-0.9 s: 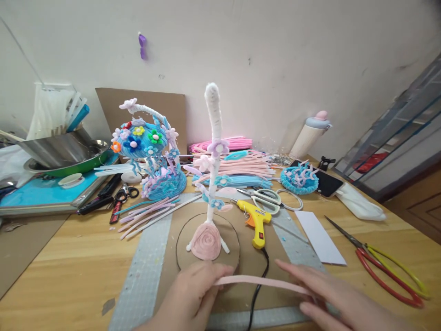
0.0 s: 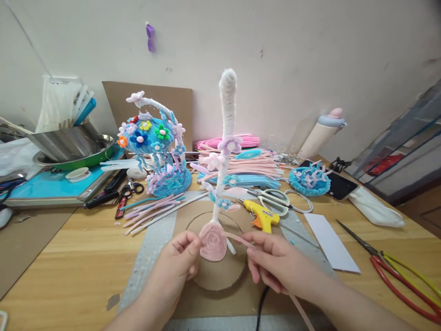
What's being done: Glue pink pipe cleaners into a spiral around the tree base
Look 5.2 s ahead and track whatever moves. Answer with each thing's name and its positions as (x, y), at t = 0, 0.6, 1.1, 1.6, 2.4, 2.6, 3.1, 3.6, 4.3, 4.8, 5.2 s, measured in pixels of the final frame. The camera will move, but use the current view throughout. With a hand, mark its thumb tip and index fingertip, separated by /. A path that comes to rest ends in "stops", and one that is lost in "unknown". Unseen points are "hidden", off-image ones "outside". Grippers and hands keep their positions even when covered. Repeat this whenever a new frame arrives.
pink pipe cleaner: (272, 262) (255, 275) (270, 289) (253, 288) (243, 291) (242, 291) (243, 292) (244, 293) (249, 295) stops
yellow hot glue gun: (263, 215) (264, 218) (274, 207) (308, 197) (257, 233) (256, 232) (257, 231) (260, 232) (266, 232) (268, 235) (271, 237)
left hand: (204, 237)/(201, 246) (205, 244)/(206, 256) (204, 257)/(212, 262) (206, 264)/(219, 259) (216, 274)/(223, 282) (216, 275)/(220, 286) (215, 276)/(213, 289) (215, 275)/(214, 288) (214, 274)/(220, 281) stops
right hand: (241, 249)/(236, 248) (261, 224)/(280, 247) (269, 215)/(276, 225) (299, 204)/(290, 201) (249, 229)/(253, 252) (248, 230)/(254, 253) (248, 230)/(257, 252) (250, 232)/(262, 253) (257, 236)/(270, 255) (260, 242)/(275, 257) (263, 247)/(280, 261)

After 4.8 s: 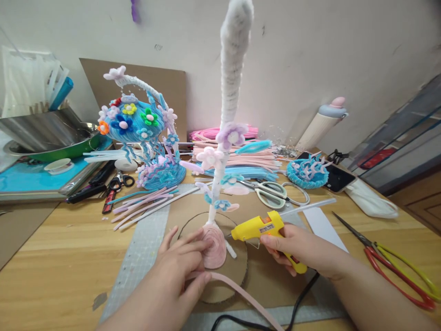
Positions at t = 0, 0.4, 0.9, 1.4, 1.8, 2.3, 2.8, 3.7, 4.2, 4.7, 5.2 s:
pink pipe cleaner: (245, 294) (246, 294) (248, 295) (248, 296) (249, 297) (249, 297) (249, 297) (251, 302) (261, 302) (299, 258) (274, 281)
yellow hot glue gun: (266, 231) (269, 233) (269, 232) (269, 239) (269, 246) (266, 252) (264, 264) (286, 217) (269, 220) stops
left hand: (207, 273)/(214, 279) (208, 271)/(216, 276) (207, 272)/(208, 283) (208, 273)/(210, 284) (208, 274)/(208, 285) (208, 273)/(214, 275) (206, 273)/(218, 274) (205, 272)/(209, 281) (216, 276)/(217, 287) (191, 241)/(190, 218) (176, 259)/(189, 234)
right hand: (257, 237)/(272, 252) (260, 243)/(277, 256) (260, 240)/(269, 255) (260, 250)/(261, 255) (264, 260)/(256, 259) (262, 269)/(251, 265) (263, 278)/(254, 277) (283, 223)/(278, 228) (260, 264)/(249, 244) (246, 226)/(242, 229) (230, 230)/(228, 229)

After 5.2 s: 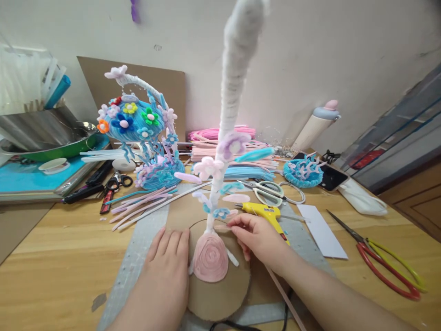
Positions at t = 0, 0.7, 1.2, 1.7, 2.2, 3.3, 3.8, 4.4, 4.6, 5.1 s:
pink pipe cleaner: (273, 276) (276, 283) (277, 286) (280, 287) (283, 292) (277, 284) (276, 284) (278, 282) (278, 284) (288, 307)
left hand: (177, 257)/(189, 233) (201, 249)/(210, 236) (205, 249)/(217, 235) (204, 247)/(215, 236) (205, 246)/(217, 236) (204, 246)/(215, 239) (196, 230)/(191, 240) (206, 245)/(215, 241) (205, 243)/(214, 241) (210, 246)/(223, 242)
right hand: (230, 228)/(227, 228) (226, 233)/(228, 236) (227, 234)/(228, 238) (228, 234)/(228, 240) (228, 234)/(227, 239) (234, 247)/(222, 247) (234, 246)/(222, 245) (234, 247)/(224, 247) (236, 246)/(226, 246) (241, 258)/(227, 251)

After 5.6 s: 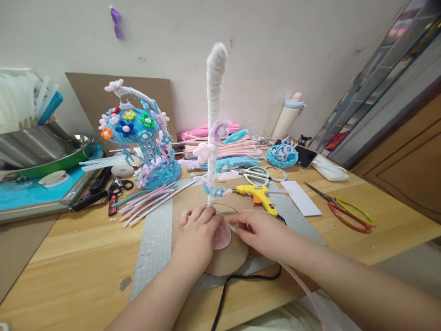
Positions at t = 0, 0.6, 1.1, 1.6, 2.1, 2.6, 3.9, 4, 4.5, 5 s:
pink pipe cleaner: (285, 267) (284, 274) (275, 273) (275, 271) (267, 262) (262, 259) (262, 262) (264, 262) (269, 256) (268, 258)
left hand: (214, 224)/(226, 220) (215, 224)/(225, 222) (214, 223)/(226, 220) (214, 223)/(225, 219) (209, 220)/(210, 211) (211, 221)/(216, 213) stops
right hand: (235, 229)/(222, 227) (235, 236)/(229, 236) (242, 237)/(231, 240) (239, 237)/(232, 242) (236, 234)/(235, 238) (237, 232)/(235, 239) (239, 214)/(241, 215) (238, 212)/(241, 215) (232, 215)/(223, 218) (229, 221)/(222, 221)

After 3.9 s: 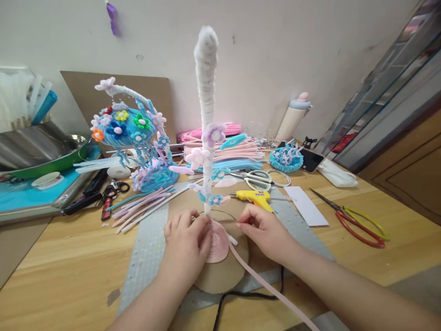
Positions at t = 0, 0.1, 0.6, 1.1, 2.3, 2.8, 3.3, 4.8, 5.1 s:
pink pipe cleaner: (262, 281) (264, 280) (269, 275) (268, 277) (276, 283) (232, 330) (206, 303) (225, 301) (224, 304)
left hand: (206, 231)/(212, 222) (206, 231)/(211, 222) (207, 231)/(212, 223) (206, 232)/(211, 222) (242, 272)/(255, 265) (230, 295)/(238, 286) (227, 295)/(239, 296) (232, 275)/(235, 270) (228, 275)/(234, 265)
right hand: (238, 224)/(240, 226) (237, 223)/(240, 226) (230, 226)/(221, 228) (227, 232)/(220, 232) (224, 234)/(210, 226) (225, 234)/(211, 223) (226, 239)/(210, 226) stops

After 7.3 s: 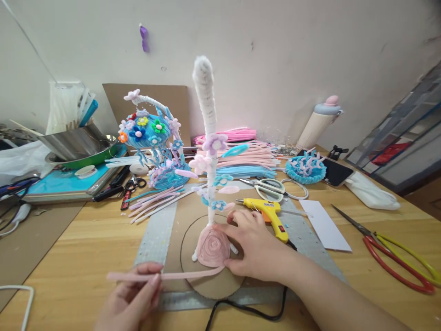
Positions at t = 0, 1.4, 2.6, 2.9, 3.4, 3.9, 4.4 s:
pink pipe cleaner: (183, 275) (208, 278) hidden hidden hidden (207, 266) (209, 265)
left hand: (158, 272)/(158, 269) (199, 286)/(209, 257) (198, 273)/(217, 253) (205, 249)/(222, 232) (209, 250)/(226, 235) (201, 245)/(217, 230) (204, 245)/(219, 227)
right hand: (228, 264)/(213, 229) (224, 263)/(212, 228) (218, 259)/(212, 223) (220, 260)/(212, 223) (221, 258)/(213, 221) (219, 261)/(211, 221) (218, 261)/(212, 220)

